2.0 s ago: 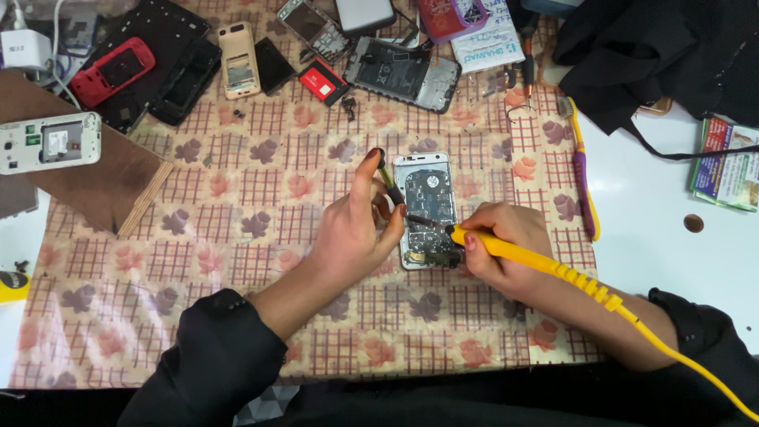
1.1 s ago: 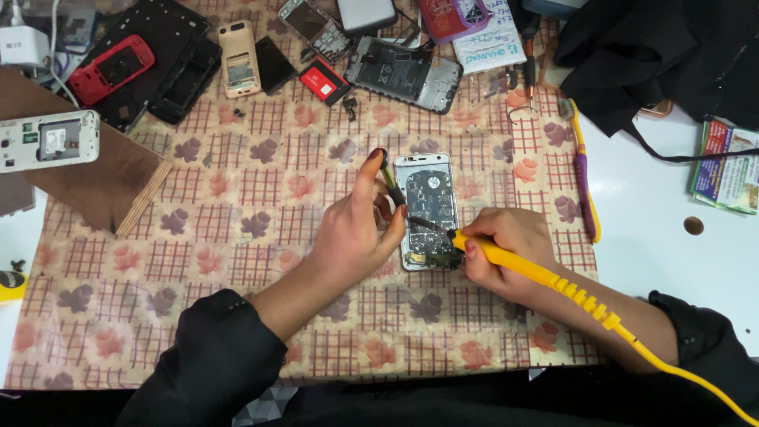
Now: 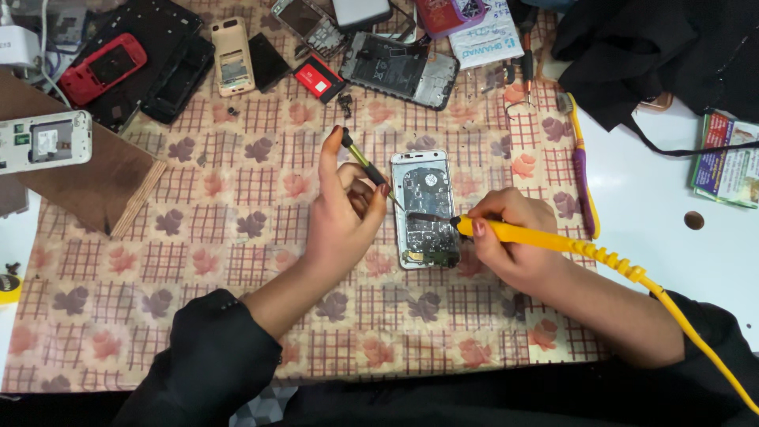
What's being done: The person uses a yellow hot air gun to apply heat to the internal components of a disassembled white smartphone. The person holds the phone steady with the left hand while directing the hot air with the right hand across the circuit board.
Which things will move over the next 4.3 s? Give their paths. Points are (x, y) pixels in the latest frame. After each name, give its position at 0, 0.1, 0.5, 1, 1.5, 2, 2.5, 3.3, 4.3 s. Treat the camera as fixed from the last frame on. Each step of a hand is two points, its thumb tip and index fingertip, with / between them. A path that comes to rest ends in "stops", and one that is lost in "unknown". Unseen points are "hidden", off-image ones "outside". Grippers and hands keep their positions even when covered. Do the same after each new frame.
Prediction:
yellow soldering iron: (527, 237) (526, 241) (524, 253) (520, 256) (529, 241) (518, 251) (523, 251) (526, 239) (525, 242)
green and black screwdriver: (366, 164) (367, 164) (376, 168) (379, 170) stops
left hand: (382, 191)/(335, 132) (382, 190)/(337, 133) (391, 195)/(349, 140) (392, 198)/(356, 143) stops
right hand: (473, 221)/(480, 214) (471, 225)/(478, 219) (467, 235)/(477, 227) (463, 238)/(475, 228) (475, 223)/(482, 216) (465, 233)/(474, 222) (464, 233)/(476, 225) (467, 225)/(478, 221) (468, 228)/(477, 222)

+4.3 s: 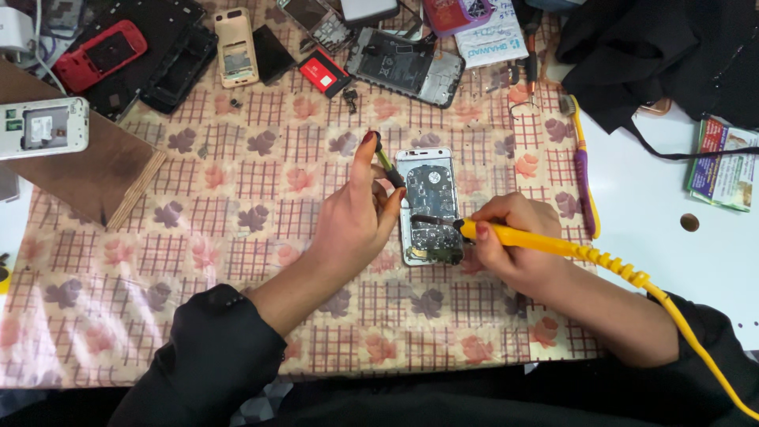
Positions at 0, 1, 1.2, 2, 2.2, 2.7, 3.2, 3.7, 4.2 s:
yellow soldering iron: (531, 241) (532, 244) (531, 240) (545, 183) (550, 184) (538, 228) (525, 282) (538, 243) (521, 284)
right hand: (475, 226)/(483, 220) (475, 226)/(482, 221) (475, 222)/(484, 219) (490, 177)/(492, 184) (503, 172)/(501, 182) (482, 216)/(489, 210) (465, 249)/(473, 238) (476, 233)/(483, 227) (466, 256)/(475, 246)

